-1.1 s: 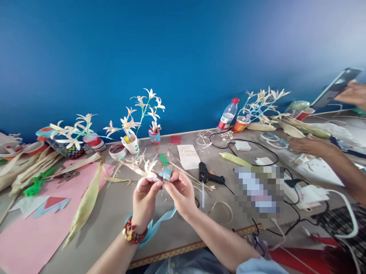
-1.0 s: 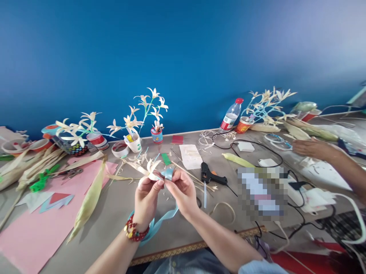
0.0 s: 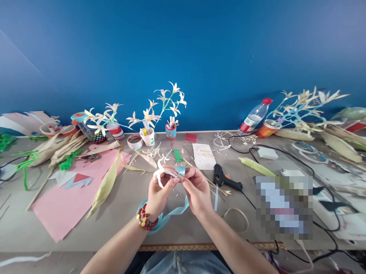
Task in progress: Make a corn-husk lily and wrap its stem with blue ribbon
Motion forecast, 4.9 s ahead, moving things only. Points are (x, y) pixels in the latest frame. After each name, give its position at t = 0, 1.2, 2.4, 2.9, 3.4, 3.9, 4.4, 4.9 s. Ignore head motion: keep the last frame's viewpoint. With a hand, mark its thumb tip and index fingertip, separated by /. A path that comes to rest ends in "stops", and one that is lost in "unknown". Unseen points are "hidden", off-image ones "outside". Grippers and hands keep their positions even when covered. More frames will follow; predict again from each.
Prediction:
corn-husk lily with stem: (162, 170) (158, 170) (162, 163) (165, 162) (161, 166) (164, 163) (161, 171) (160, 171)

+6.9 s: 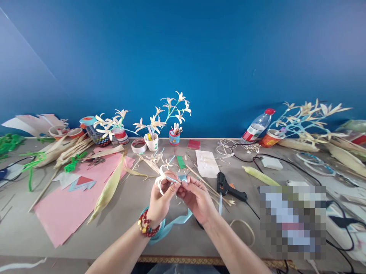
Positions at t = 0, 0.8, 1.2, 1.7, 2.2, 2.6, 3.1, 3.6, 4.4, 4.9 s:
corn-husk lily with stem: (163, 177) (163, 175) (162, 175) (163, 175) (162, 178) (155, 206) (149, 212) (144, 195) stops
light blue satin ribbon: (179, 220) (181, 221) (180, 220) (180, 221) (181, 223) (189, 220) (182, 227) (176, 224) stops
black hot glue gun: (228, 188) (228, 188) (228, 188) (228, 188) (228, 188) (228, 188) (228, 188) (228, 188) (227, 185) (241, 177)
left hand: (178, 184)/(177, 184) (179, 182)/(179, 184) (178, 183)/(179, 185) (180, 184)/(180, 185) (177, 185)/(178, 189) (177, 201)/(179, 203) (175, 205)/(176, 207) (168, 198)/(169, 200) stops
right hand: (183, 183)/(188, 186) (184, 183)/(188, 190) (184, 183)/(189, 188) (185, 183)/(188, 189) (191, 188)/(194, 188) (213, 242)/(214, 255) (192, 243)/(185, 244) (223, 211)/(219, 209) (238, 194)/(231, 187) (241, 180)/(236, 183)

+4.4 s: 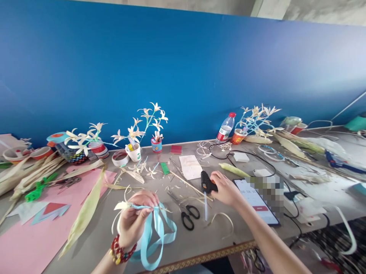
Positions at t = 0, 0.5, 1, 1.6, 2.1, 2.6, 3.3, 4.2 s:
corn-husk lily with stem: (125, 207) (125, 206) (128, 205) (128, 215) (129, 221) (127, 219) (126, 217) (123, 214)
black hot glue gun: (208, 183) (217, 173) (219, 172) (202, 206) (193, 222) (190, 222) (188, 224) (185, 230)
left hand: (150, 207)/(151, 208) (149, 207)/(150, 209) (150, 205)/(153, 209) (152, 211)/(154, 212) (153, 215)/(155, 214) (152, 216)/(153, 213) (150, 212)/(151, 212) (149, 210)/(149, 212)
right hand: (217, 190)/(211, 185) (217, 176)/(214, 180) (220, 175)/(221, 172) (197, 212)/(195, 217) (188, 224)/(187, 230) (186, 224)/(185, 229) (186, 227)/(183, 227) (185, 233)/(182, 226)

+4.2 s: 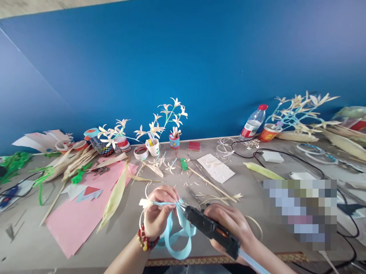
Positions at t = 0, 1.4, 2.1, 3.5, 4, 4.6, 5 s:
corn-husk lily with stem: (149, 204) (147, 207) (141, 205) (154, 211) (160, 197) (161, 188) (157, 190)
light blue satin ribbon: (181, 226) (181, 225) (181, 217) (186, 215) (193, 216) (191, 217) (189, 218)
black hot glue gun: (212, 228) (210, 227) (223, 208) (228, 185) stops
right hand: (211, 231)/(206, 223) (212, 227)/(208, 224) (225, 210)/(221, 206) (196, 215)/(200, 221) (199, 199)/(200, 201) (189, 190)/(199, 193) (186, 191)/(195, 194)

